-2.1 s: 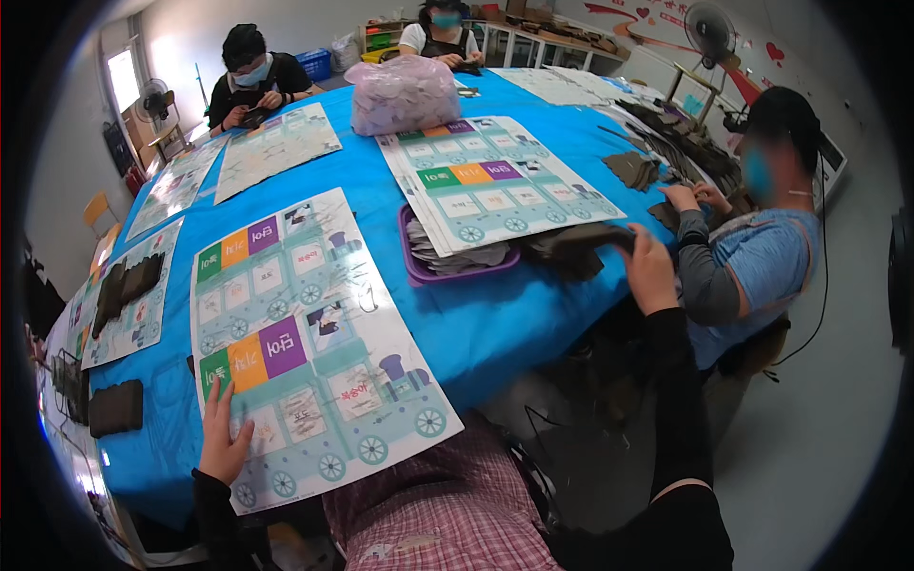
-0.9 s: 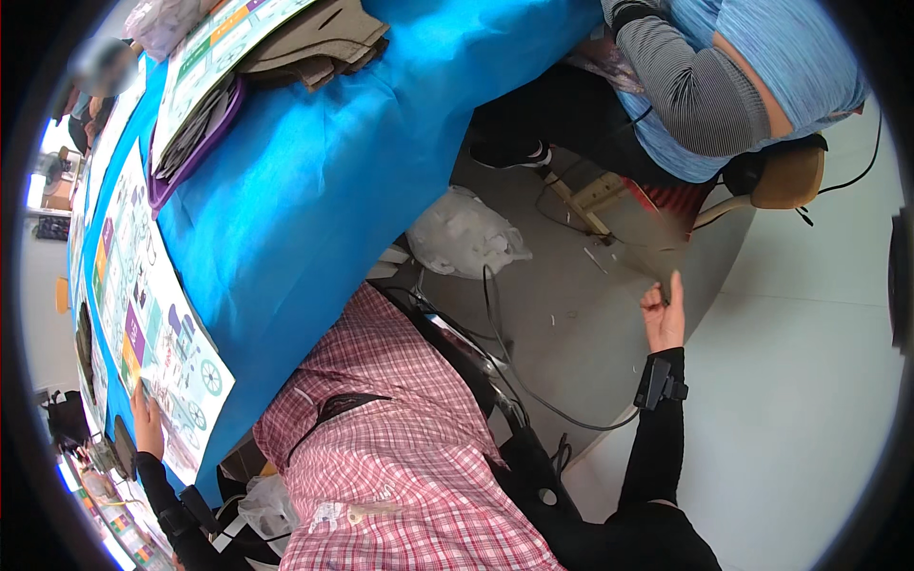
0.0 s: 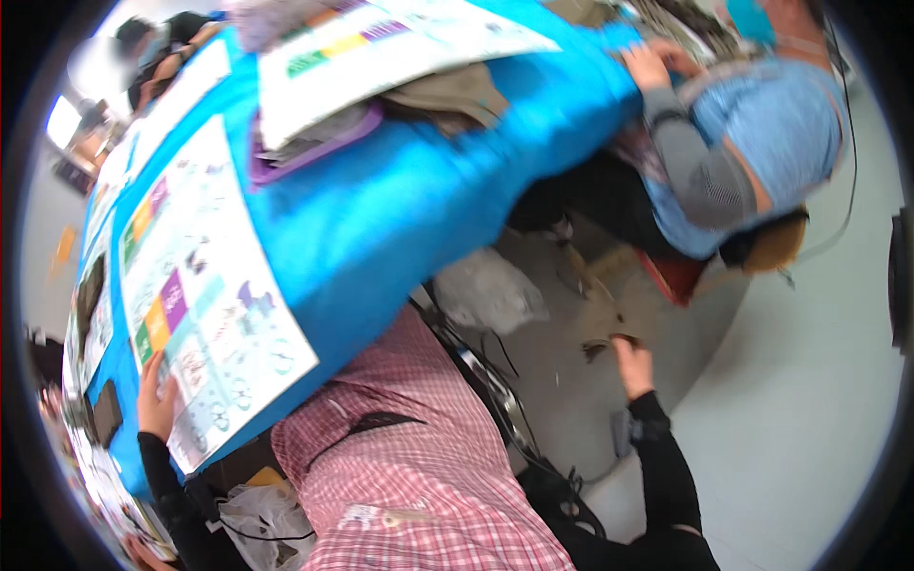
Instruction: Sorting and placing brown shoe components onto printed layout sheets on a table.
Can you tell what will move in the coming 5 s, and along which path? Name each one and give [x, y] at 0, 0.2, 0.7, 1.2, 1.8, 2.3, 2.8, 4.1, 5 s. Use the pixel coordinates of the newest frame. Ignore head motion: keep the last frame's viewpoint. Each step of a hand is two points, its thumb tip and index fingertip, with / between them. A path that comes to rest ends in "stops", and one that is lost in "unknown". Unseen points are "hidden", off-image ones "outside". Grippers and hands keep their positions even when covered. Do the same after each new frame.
stack of brown shoe pieces: [606, 321] [580, 194] [121, 339] [113, 329] [105, 306] [116, 280] [128, 264] [117, 365] [143, 307]
brown scalloped shoe piece: hidden hidden hidden [130, 275] [163, 230] hidden hidden [138, 241] [138, 241]
brown scalloped shoe piece: hidden hidden hidden hidden hidden hidden [137, 245] [204, 160] [204, 160]
left hand: [168, 383]/[158, 352] [225, 378]/[220, 339] [128, 353]/[137, 311] [122, 324]/[131, 306] [112, 307]/[119, 288] [124, 280]/[135, 263] [139, 267]/[143, 254] [121, 371]/[128, 350] [147, 318]/[158, 303]
right hand: [617, 336]/[618, 332] [614, 254]/[644, 256] [131, 299]/[134, 260] [127, 231]/[135, 233] [156, 197]/[163, 175] [171, 168]/[177, 170] [147, 212]/[154, 208] [138, 271]/[145, 248] [156, 247]/[167, 239]

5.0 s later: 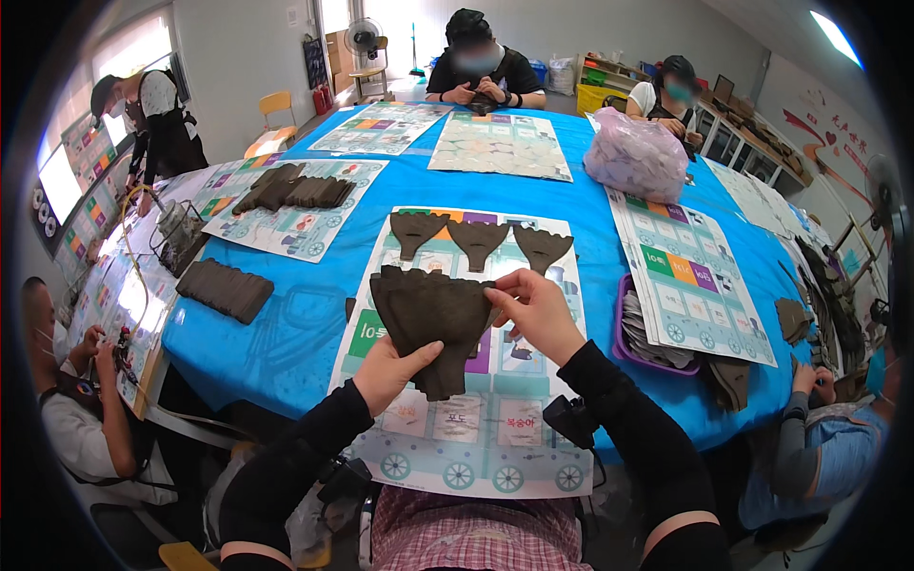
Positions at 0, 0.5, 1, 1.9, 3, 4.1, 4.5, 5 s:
stack of brown shoe pieces: [426, 320] [416, 328] [361, 368] [371, 400] [443, 412] [426, 405] [442, 406] [433, 403]
brown scalloped shoe piece: [447, 314] [541, 319] [537, 322] [537, 322] [537, 322] [537, 322] [537, 322] [565, 279]
left hand: [436, 341]/[438, 328] [424, 348]/[436, 341] [373, 391]/[381, 380] [374, 418]/[395, 402] [421, 424]/[450, 412] [406, 419]/[421, 399] [418, 418]/[434, 397] [411, 418]/[423, 398]
right hand: [490, 295]/[496, 293] [556, 291]/[572, 270] [401, 352]/[417, 327] [431, 372]/[437, 365] [502, 395]/[499, 378] [596, 404]/[593, 396] [572, 382]/[584, 363] [598, 267]/[601, 265]

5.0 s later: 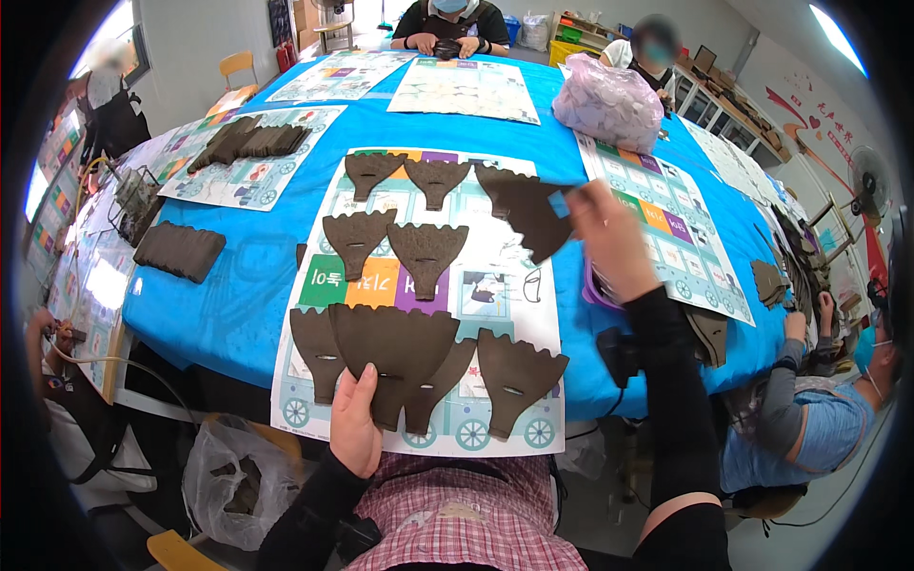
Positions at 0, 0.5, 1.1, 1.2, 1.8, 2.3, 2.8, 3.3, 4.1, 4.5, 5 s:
stack of brown shoe pieces: [391, 351] [400, 343] [380, 342] [384, 341] [379, 337] [337, 330] [299, 327] [231, 317] [185, 339] [211, 293] [359, 284]
brown scalloped shoe piece: [537, 214] [557, 260] [516, 270] [520, 270] [518, 269] [518, 269] [518, 269] hidden hidden hidden hidden
laminated train-print sheet: [674, 226] [674, 226] [674, 226] [674, 226] [675, 223] [675, 225] [707, 216] [452, 267] [438, 285] stops
scribbled laminated train-print sheet: hidden hidden hidden hidden hidden hidden hidden hidden [409, 44] [657, 218] [648, 221]
left hand: [368, 368]/[381, 346] [373, 360]/[386, 337] [352, 357]/[362, 336] [354, 355]/[363, 335] [353, 352]/[361, 329] [314, 350]/[323, 318] [278, 350]/[289, 323] [216, 340]/[228, 317] [173, 369]/[180, 353] [192, 330]/[201, 309] [325, 313]/[343, 287]
right hand: [574, 202]/[577, 201] [569, 268]/[576, 264] [528, 315]/[532, 292] [531, 314]/[534, 291] [667, 301]/[671, 276] [676, 289]/[675, 271] [730, 254]/[721, 218] [381, 409]/[347, 369] [502, 88]/[499, 80] [766, 276]/[749, 256] [766, 235]/[773, 216]

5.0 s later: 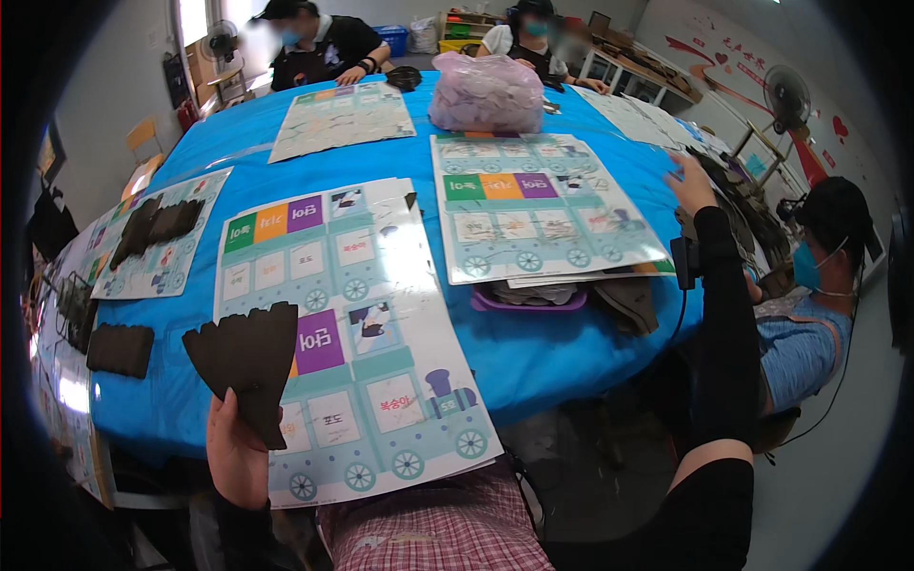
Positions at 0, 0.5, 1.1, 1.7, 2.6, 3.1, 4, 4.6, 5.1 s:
stack of brown shoe pieces: [247, 361] [341, 366] [346, 391] [371, 358] [219, 357] [174, 375] [218, 323] [216, 315] [241, 305]
small bundle of brown shoe pieces: [626, 297] [626, 297] [616, 293] [376, 343] hidden hidden hidden hidden hidden
brown scalloped shoe piece: hidden hidden hidden hidden [238, 319] [306, 246] [246, 247] stops
brown scalloped shoe piece: hidden hidden hidden hidden hidden hidden [230, 305] [323, 231] [300, 228]
left hand: [227, 396]/[236, 367] [307, 378]/[332, 356] [355, 412]/[371, 365] [382, 401]/[410, 352] [225, 372]/[237, 349] [184, 418]/[195, 377] [237, 344]/[234, 326] [231, 339]/[249, 324] [261, 328]/[255, 312]
right hand: [664, 183]/[669, 162] [615, 327]/[637, 283] [628, 311]/[637, 277] [462, 395]/[449, 322] [248, 334]/[242, 312] [334, 254]/[331, 240] [243, 282]/[248, 272] [342, 208]/[351, 205] [282, 279]/[278, 248]

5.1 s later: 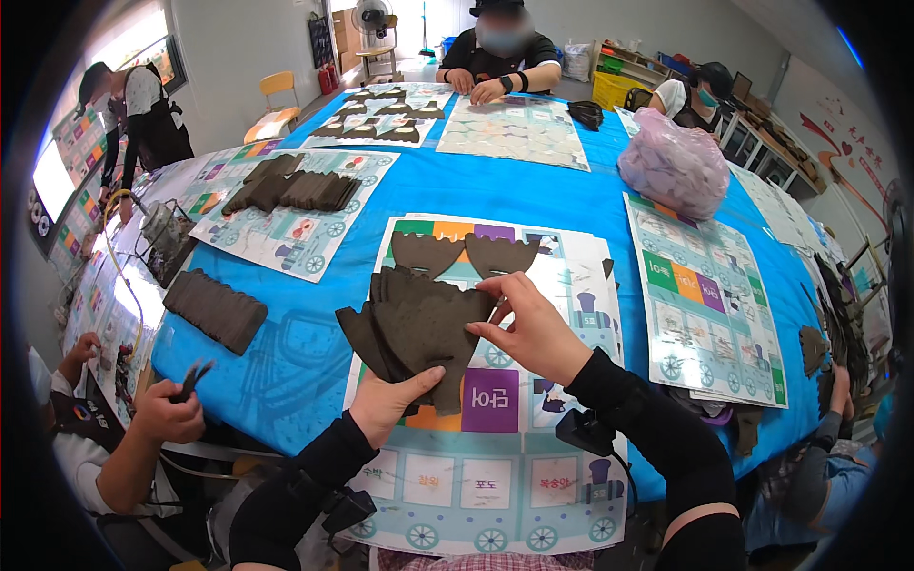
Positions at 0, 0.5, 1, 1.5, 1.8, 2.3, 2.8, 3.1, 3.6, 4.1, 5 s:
stack of brown shoe pieces: [414, 333] [405, 338] [390, 353] [294, 391] [333, 396] [370, 399] [393, 414] [385, 438] [281, 479] [400, 464] [424, 488]
brown scalloped shoe piece: [446, 317] [494, 291] [574, 270] stops
brown scalloped shoe piece: hidden hidden hidden hidden [369, 378] [496, 353] [495, 366] stops
brown scalloped shoe piece: hidden hidden hidden hidden hidden [401, 377] [542, 349] [579, 367] stops
brown scalloped shoe piece: hidden hidden hidden hidden hidden hidden [417, 390] [409, 414] [409, 462] hidden hidden
brown scalloped shoe piece: hidden hidden hidden hidden hidden hidden hidden hidden hidden [431, 453] [497, 494]
left hand: [441, 371]/[424, 340] [431, 369]/[434, 355] [407, 394]/[411, 370] [327, 418]/[327, 394] [354, 432]/[344, 400] [395, 437]/[405, 407] [418, 454]/[422, 418] [403, 480]/[404, 445] [310, 505]/[309, 479] [430, 499]/[425, 470] [446, 509]/[457, 479]
right hand: [478, 323]/[483, 286] [542, 263]/[540, 252] [505, 280]/[502, 269] [455, 313]/[457, 319] [426, 327]/[433, 315] [531, 319]/[536, 302] [590, 329]/[584, 322] [552, 346]/[554, 329] [453, 418]/[463, 402] [491, 439]/[503, 424] [595, 440]/[593, 438]

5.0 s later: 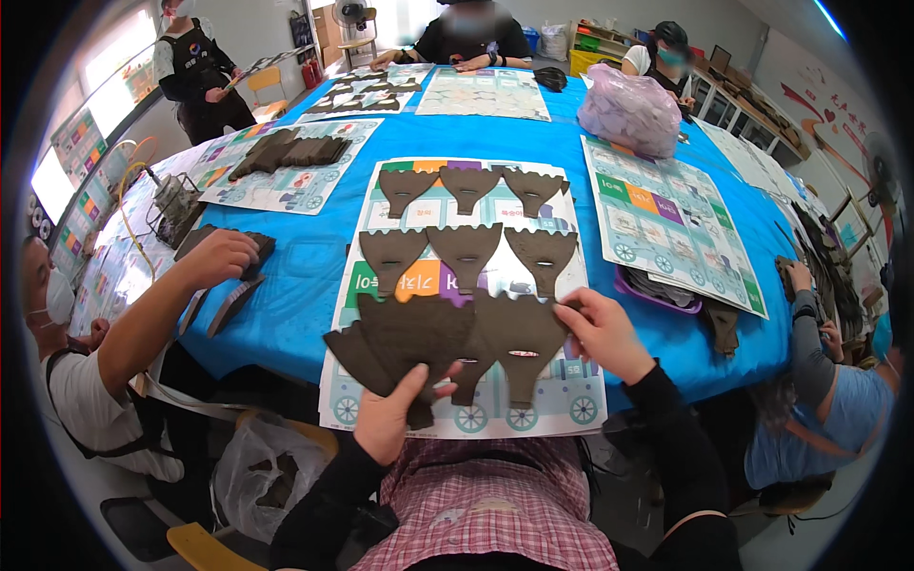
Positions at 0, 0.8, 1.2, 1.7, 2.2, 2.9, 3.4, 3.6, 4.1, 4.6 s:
stack of brown shoe pieces: [403, 348] [365, 339] [301, 327] [241, 358] [330, 341] [325, 239] [386, 218] [404, 208] hidden hidden
scribbled laminated train-print sheet: [665, 221] [669, 219] [560, 277] [463, 288] stops
brown scalloped shoe piece: [521, 338] [556, 359] hidden hidden hidden hidden hidden hidden hidden hidden
brown scalloped shoe piece: hidden hidden hidden hidden [343, 328] [384, 200] [386, 187] stops
brown scalloped shoe piece: hidden hidden hidden hidden hidden hidden hidden [410, 206] [478, 198] [516, 200]
left hand: [422, 367]/[433, 344] [374, 357]/[379, 336] [304, 344]/[309, 321] [249, 383]/[253, 360] [342, 365]/[358, 344] [329, 245]/[349, 237] [393, 225]/[407, 222] [410, 216]/[424, 215] [433, 201]/[444, 201] [453, 250]/[459, 219]
right hand: [559, 312]/[559, 315] [655, 248]/[654, 223] [492, 390]/[455, 353] [367, 414]/[334, 380] [390, 327]/[397, 318] [397, 173]/[408, 159] [432, 219]/[424, 197] [432, 208]/[443, 204] [513, 180]/[516, 189] [534, 193]/[551, 189]

